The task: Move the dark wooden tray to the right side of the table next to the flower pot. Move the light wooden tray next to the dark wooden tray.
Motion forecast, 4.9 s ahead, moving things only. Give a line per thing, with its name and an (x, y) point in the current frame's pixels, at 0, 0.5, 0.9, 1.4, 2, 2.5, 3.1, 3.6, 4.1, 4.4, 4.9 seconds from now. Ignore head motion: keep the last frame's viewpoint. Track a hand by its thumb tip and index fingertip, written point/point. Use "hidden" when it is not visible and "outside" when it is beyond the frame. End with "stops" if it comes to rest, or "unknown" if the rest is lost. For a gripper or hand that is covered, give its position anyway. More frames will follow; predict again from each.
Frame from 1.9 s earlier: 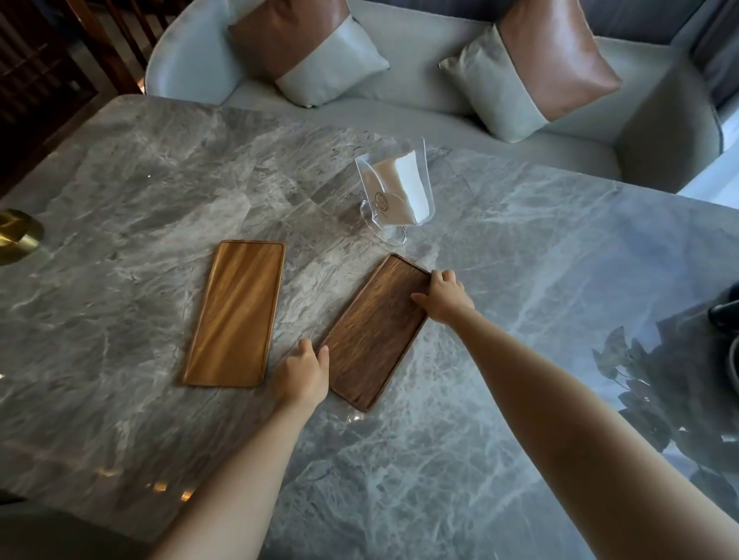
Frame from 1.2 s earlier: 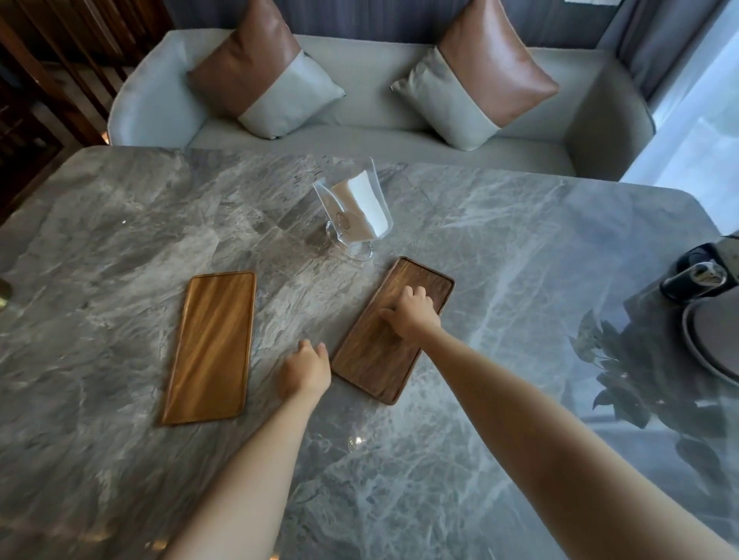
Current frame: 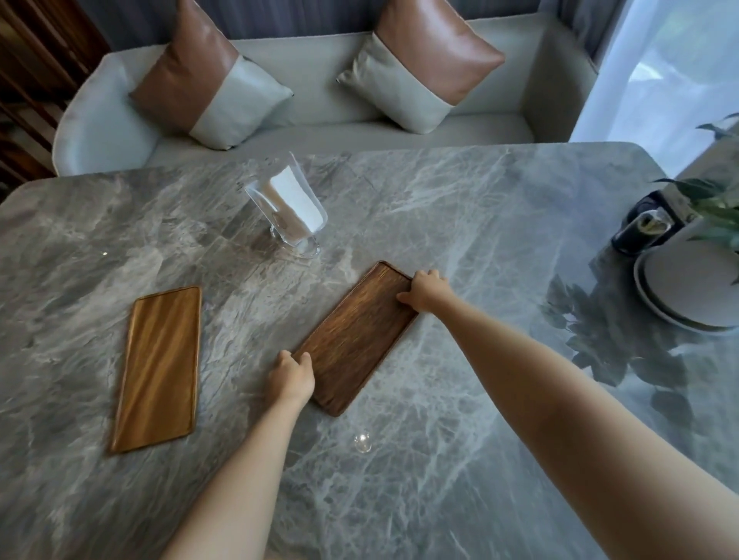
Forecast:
dark wooden tray: (358, 337) (428, 317) (534, 301) (592, 317) (596, 309) (601, 305) (598, 300) stops
left hand: (302, 353)/(287, 359) (356, 289)/(345, 290) (487, 229)/(481, 225) (586, 238)/(571, 230) (604, 243)/(590, 238) (596, 249)/(592, 225) (461, 266)/(448, 230) (208, 338)/(181, 308) (99, 418)/(90, 427) (100, 421)/(94, 436) (111, 407)/(113, 426)
right hand: (397, 291)/(419, 279) (506, 309)/(523, 326) (624, 351)/(630, 352) (631, 387)/(626, 387) (624, 374)/(627, 382) (655, 365)/(655, 385) (558, 263)/(605, 226) (279, 270)/(305, 215) (164, 313)/(174, 267) (155, 319)/(167, 279) (165, 320)/(180, 286)

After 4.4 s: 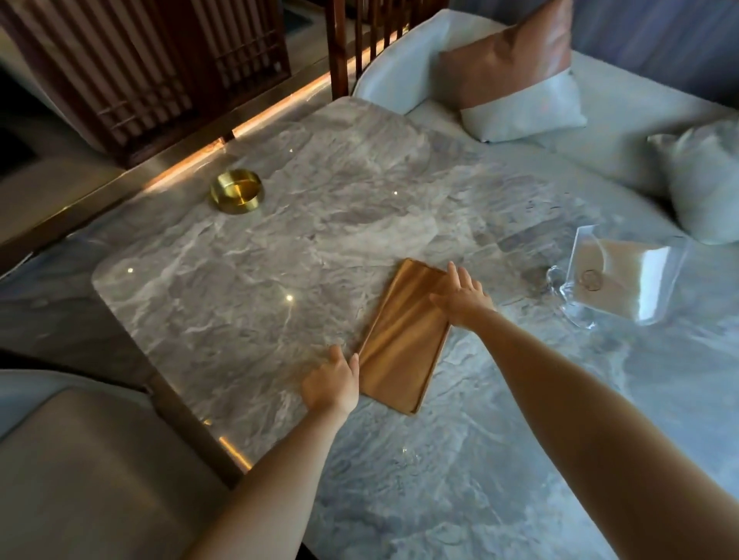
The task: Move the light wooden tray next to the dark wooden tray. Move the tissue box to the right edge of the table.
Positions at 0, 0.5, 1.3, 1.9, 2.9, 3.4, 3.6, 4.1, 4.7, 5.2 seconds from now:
light wooden tray: (405, 335) (412, 337) (451, 376) (633, 471) outside outside outside outside stops
left hand: (351, 350)/(331, 352) (368, 347)/(350, 357) (391, 335)/(373, 336) (592, 375)/(579, 362) outside outside outside outside outside (601, 236)/(598, 187)
right hand: (430, 293)/(451, 261) (429, 296)/(449, 270) (535, 374)/(543, 374) outside outside outside outside outside outside (672, 322)/outside

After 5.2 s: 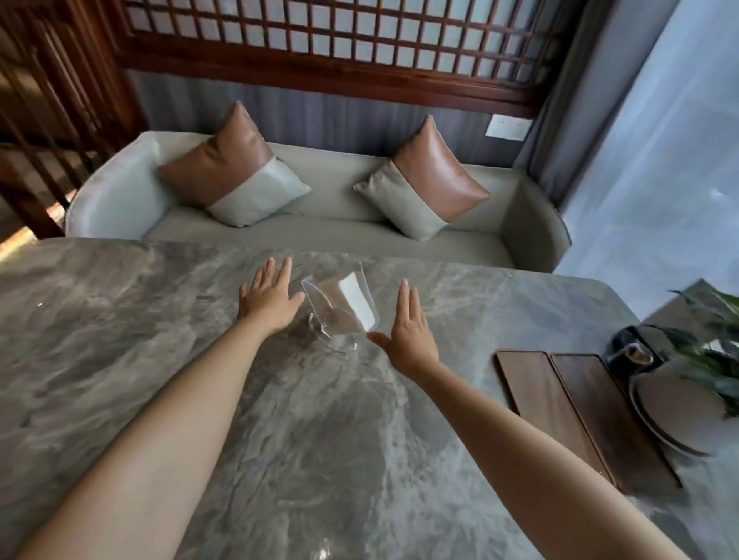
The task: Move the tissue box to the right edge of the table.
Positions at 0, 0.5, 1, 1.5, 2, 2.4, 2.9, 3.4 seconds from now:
clear acrylic tissue holder: (342, 307) (342, 307) (345, 314) (416, 320) (621, 413) outside outside outside
left hand: (301, 288)/(283, 253) (321, 282)/(307, 264) (320, 290)/(304, 278) (393, 289)/(377, 288) (614, 373)/(573, 344) outside outside outside
right hand: (366, 329)/(406, 278) (350, 324)/(383, 285) (358, 332)/(377, 308) (439, 343)/(464, 311) (675, 454)/(700, 415) outside outside outside

